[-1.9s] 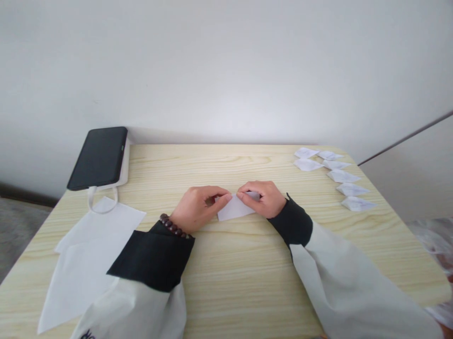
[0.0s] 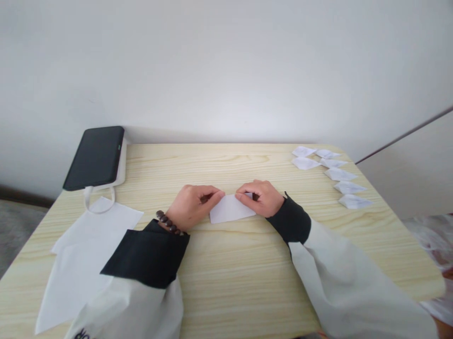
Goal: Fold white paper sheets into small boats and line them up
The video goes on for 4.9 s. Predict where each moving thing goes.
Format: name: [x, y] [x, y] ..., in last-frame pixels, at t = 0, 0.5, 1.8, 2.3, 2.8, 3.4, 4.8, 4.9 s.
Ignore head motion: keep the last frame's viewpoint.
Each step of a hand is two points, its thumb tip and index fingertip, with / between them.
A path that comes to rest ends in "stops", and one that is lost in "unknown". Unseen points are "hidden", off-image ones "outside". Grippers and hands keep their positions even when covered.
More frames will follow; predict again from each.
left hand: [224, 194]/[222, 201] [226, 197]/[223, 202] [223, 203]/[229, 192] [222, 204]/[230, 190] [222, 204]/[230, 191] [222, 204]/[232, 192] [230, 195]/[229, 196] [230, 195]/[232, 196]
right hand: [238, 196]/[238, 201] [238, 198]/[238, 203] [248, 200]/[236, 197] [245, 203]/[234, 200] [246, 203]/[234, 201] [247, 206]/[235, 203] [235, 198]/[234, 200] [235, 198]/[233, 202]

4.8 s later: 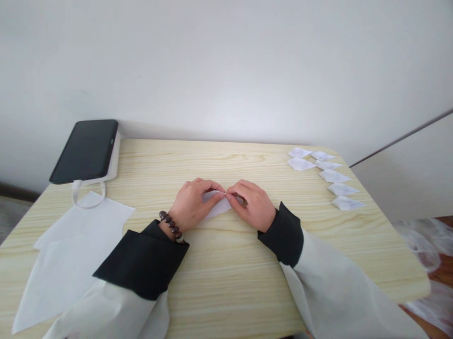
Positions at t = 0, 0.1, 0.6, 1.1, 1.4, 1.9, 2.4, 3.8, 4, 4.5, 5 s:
white folded paper: [220, 204] [220, 205] [222, 216] [223, 218] [221, 214] [220, 213] [224, 213] [229, 185] stops
left hand: [225, 193]/[224, 195] [224, 194]/[227, 195] [219, 201]/[226, 206] [220, 204]/[228, 206] [222, 200]/[223, 205] [222, 198]/[221, 206] [216, 200]/[230, 202] [224, 210]/[231, 197] [223, 208]/[230, 198] [223, 207]/[234, 198] [223, 207]/[233, 200]
right hand: [229, 197]/[228, 199] [229, 197]/[227, 201] [234, 204]/[233, 208] [237, 205]/[237, 210] [237, 206]/[237, 210] [245, 204]/[242, 209] [238, 194]/[242, 195] [237, 187]/[245, 191] stops

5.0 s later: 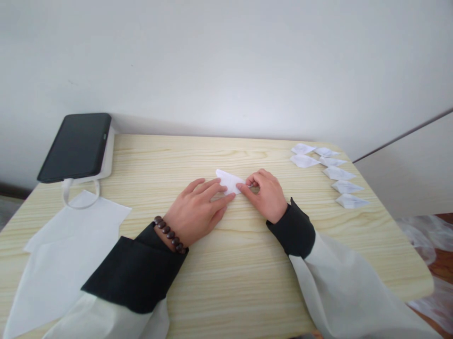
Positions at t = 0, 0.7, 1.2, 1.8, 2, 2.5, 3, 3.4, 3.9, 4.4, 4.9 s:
white folded paper: [230, 183] [230, 183] [230, 183] [231, 182] [231, 183] [230, 184] [230, 185] [229, 186] [230, 188] stops
left hand: [224, 206]/[235, 198] [224, 204]/[235, 198] [225, 203]/[236, 197] [226, 204]/[235, 196] [226, 204]/[236, 196] [224, 205]/[234, 197] [224, 204]/[233, 198] [224, 204]/[237, 197] [222, 193]/[222, 180] [222, 193]/[222, 185] [222, 194]/[227, 185]
right hand: [238, 185]/[248, 189] [243, 188]/[245, 187] [244, 186]/[245, 189] [241, 187]/[244, 181] [239, 189]/[244, 181] [250, 184]/[249, 179] [246, 187]/[245, 178] [243, 186]/[243, 175] [236, 191]/[236, 180] [238, 189]/[233, 184] [240, 190]/[233, 188]

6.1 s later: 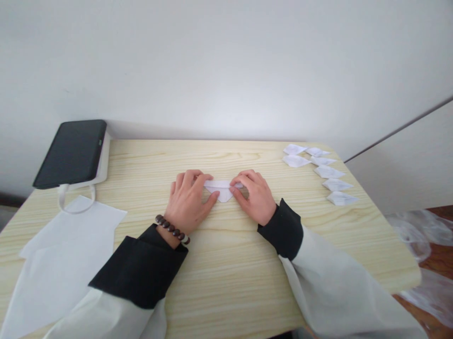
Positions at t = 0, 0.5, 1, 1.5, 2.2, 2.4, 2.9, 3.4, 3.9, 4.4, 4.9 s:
white folded paper: [223, 190] [220, 194] [219, 186] [218, 188] [220, 192] [221, 194] [224, 203] [221, 207] [216, 203] [223, 203] [221, 190]
left hand: [216, 192]/[212, 179] [211, 185]/[214, 186] [218, 185]/[209, 170] [221, 191]/[213, 180] [222, 191]/[213, 177] [222, 191]/[219, 189] [211, 202]/[219, 203] [216, 201]/[219, 205] [212, 197]/[216, 200] [217, 199]/[218, 198] [209, 189]/[211, 187]
right hand: [232, 189]/[231, 187] [227, 190]/[226, 176] [230, 187]/[229, 180] [227, 195]/[223, 190] [225, 194]/[227, 187] [226, 194]/[229, 200] [230, 198]/[232, 201] [229, 203]/[231, 206] [243, 201]/[241, 204] [230, 199]/[234, 203] [235, 192]/[235, 191]

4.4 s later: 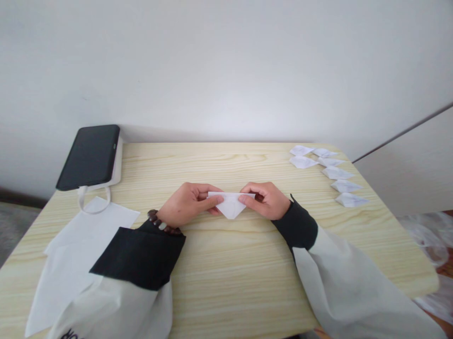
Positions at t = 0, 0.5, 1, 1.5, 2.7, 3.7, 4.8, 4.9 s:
white folded paper: [231, 203] [230, 190] [230, 191] [229, 189] [230, 190] [230, 190] [223, 184] [221, 183]
left hand: [226, 199]/[227, 199] [219, 189]/[220, 188] [220, 197]/[222, 197] [218, 193]/[223, 191] [218, 190]/[219, 187] [217, 191]/[217, 190] [219, 186]/[223, 180] [218, 185]/[221, 182]
right hand: [239, 199]/[242, 204] [243, 192]/[243, 192] [240, 197]/[239, 197] [242, 193]/[243, 195] [244, 190]/[247, 192] [261, 193]/[246, 200] [232, 187]/[225, 183] [230, 187]/[224, 183]

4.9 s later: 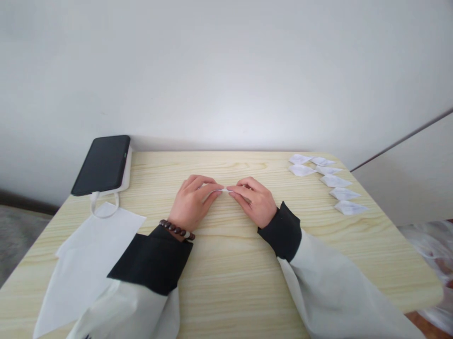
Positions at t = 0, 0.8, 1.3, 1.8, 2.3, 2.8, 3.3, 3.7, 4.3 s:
white folded paper: [224, 190] [229, 192] [234, 189] [231, 197] [231, 196] [228, 193] stops
left hand: [221, 191]/[224, 189] [219, 192]/[221, 191] [213, 189]/[218, 189] [222, 196]/[227, 189] [225, 203]/[232, 191] [225, 197]/[226, 193] [219, 191]/[224, 191] stops
right hand: [233, 193]/[227, 190] [241, 189]/[238, 191] [246, 184]/[244, 185] [240, 191]/[238, 189] [239, 194]/[235, 186] [235, 196]/[232, 195] [234, 199]/[233, 199] [232, 199]/[233, 196] [234, 197]/[235, 195]

